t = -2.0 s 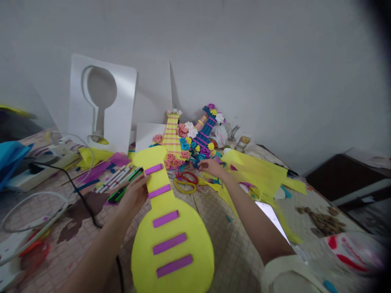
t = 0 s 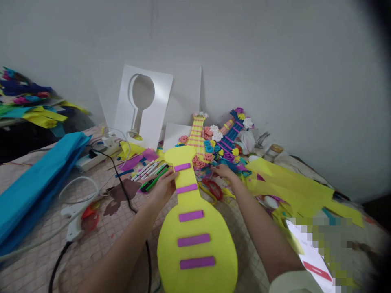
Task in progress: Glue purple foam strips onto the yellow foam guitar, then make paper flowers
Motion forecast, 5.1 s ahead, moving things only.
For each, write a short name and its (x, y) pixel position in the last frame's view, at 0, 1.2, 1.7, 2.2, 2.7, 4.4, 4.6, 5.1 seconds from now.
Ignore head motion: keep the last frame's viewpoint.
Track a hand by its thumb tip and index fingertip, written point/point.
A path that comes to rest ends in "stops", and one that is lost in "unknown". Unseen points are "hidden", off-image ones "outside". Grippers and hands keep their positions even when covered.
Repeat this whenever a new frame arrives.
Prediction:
yellow foam guitar with purple strips: (192, 221) (184, 217) (224, 184) (254, 189) (254, 189) (263, 176) (237, 184) (197, 207)
thin wooden stick: hidden (256, 176) (282, 208) (305, 217) (254, 230) (162, 253) (160, 251) (160, 248)
left hand: (180, 174)/(180, 169) (171, 168)/(177, 166) (201, 147)/(203, 143) unknown

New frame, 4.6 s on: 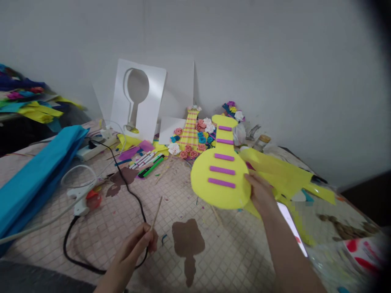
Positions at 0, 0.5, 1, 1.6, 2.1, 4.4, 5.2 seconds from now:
yellow foam guitar with purple strips: (222, 165) (187, 184) stops
red and yellow scissors: (205, 175) (205, 175) (205, 175) (205, 175) (205, 175) (252, 171) (219, 180)
thin wooden stick: (155, 217) (155, 215) (183, 213) (167, 210) (164, 203) (161, 171) (202, 152)
left hand: (152, 230)/(151, 249) (155, 229)/(154, 244) (151, 222)/(152, 231) (162, 218)/(161, 233) (161, 209)/(165, 214) (162, 173)/(164, 175) (200, 157)/(200, 156)
right hand: (243, 176)/(243, 174) (208, 185)/(208, 181) (184, 201)/(183, 210) (203, 202)/(204, 209) (217, 188)/(213, 188) (257, 172)/(241, 177) (210, 191)/(214, 175)

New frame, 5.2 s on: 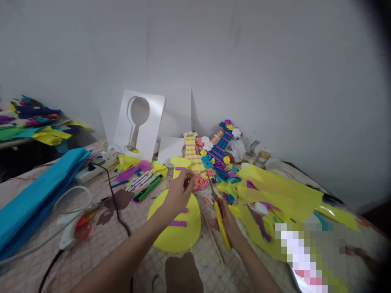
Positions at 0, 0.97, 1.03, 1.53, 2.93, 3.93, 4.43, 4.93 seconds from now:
red and yellow scissors: (216, 205) (212, 215) (213, 214) (214, 214) (224, 211) (225, 214) (224, 213) (225, 210)
green utility knife: (148, 187) (148, 187) (148, 187) (148, 187) (148, 187) (148, 187) (148, 187) (146, 174)
thin wooden stick: (197, 174) (206, 189) (207, 189) (207, 189) hidden hidden hidden hidden
left hand: (194, 180)/(195, 178) (200, 193)/(202, 193) (199, 193)/(202, 193) (200, 194)/(203, 193) (189, 178)/(191, 177) (153, 191)/(153, 188) unknown
right hand: (207, 218)/(212, 198) (205, 226)/(208, 203) (206, 225)/(208, 202) (205, 224)/(208, 203) (218, 213)/(219, 201) (227, 203)/(227, 206) (226, 204)/(225, 207) (223, 205)/(221, 209)

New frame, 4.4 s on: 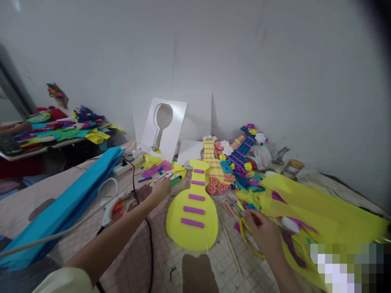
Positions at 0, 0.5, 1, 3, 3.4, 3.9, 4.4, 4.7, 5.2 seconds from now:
red and yellow scissors: (243, 221) (244, 218) (256, 226) stops
green utility knife: (175, 180) (168, 172) (166, 166) hidden (219, 217) (219, 219) (219, 219) (221, 216) (223, 213)
thin wooden stick: hidden hidden hidden (204, 199) (207, 205) (209, 210) (208, 209) (205, 204) (203, 202)
right hand: (247, 212)/(245, 215) (243, 212)/(240, 216) (226, 208)/(222, 211) unknown

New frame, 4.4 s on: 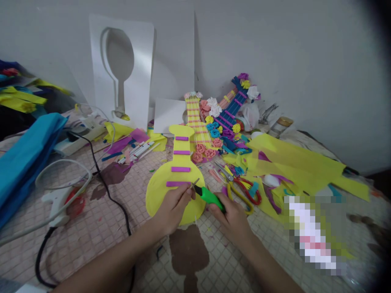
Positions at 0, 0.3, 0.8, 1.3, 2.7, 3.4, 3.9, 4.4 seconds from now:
green utility knife: (209, 196) (212, 195) (214, 191) (210, 198) (209, 207) (210, 207) (225, 184) hidden
thin wooden stick: (194, 185) (190, 180) (187, 178) (186, 178) (195, 193) (195, 191) (177, 174) (188, 181)
left hand: (191, 189)/(195, 201) (189, 186)/(191, 198) (188, 182)/(190, 191) (186, 183)/(186, 190) (198, 204)/(189, 210) (199, 203)/(189, 209) (175, 172)/(177, 187) (197, 187)/(189, 197)
right hand: (211, 204)/(211, 202) (208, 209)/(210, 188) (214, 207)/(214, 184) (212, 210)/(211, 193) (209, 215)/(209, 208) (209, 215)/(208, 209) (220, 200)/(213, 192) unknown

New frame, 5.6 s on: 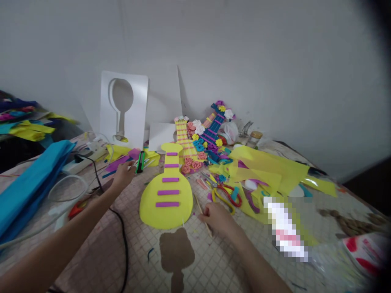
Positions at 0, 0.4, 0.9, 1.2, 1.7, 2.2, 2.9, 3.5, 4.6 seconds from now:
yellow foam guitar with purple strips: (169, 187) (169, 187) (169, 187) (169, 187) (169, 188) (163, 144) stops
red and yellow scissors: (224, 193) (224, 193) (218, 192) (218, 194) (226, 191) (240, 202) (179, 201) (150, 179) (138, 188)
long wooden stick: (203, 215) (193, 205) hidden hidden hidden hidden hidden hidden hidden
small folded yellow paper piece: hidden hidden hidden hidden hidden (213, 192) (213, 192) (216, 187) (197, 184)
left hand: (138, 167)/(138, 167) (199, 209)/(197, 216) (141, 160)/(141, 167) unknown
right hand: (202, 215)/(207, 218) (193, 208)/(192, 216) (216, 192)/(214, 194) (219, 198)/(219, 195) (227, 190)/(223, 188) (240, 203)/(239, 191) (178, 211)/(173, 197) (215, 192)/(214, 187) (200, 197)/(200, 191)

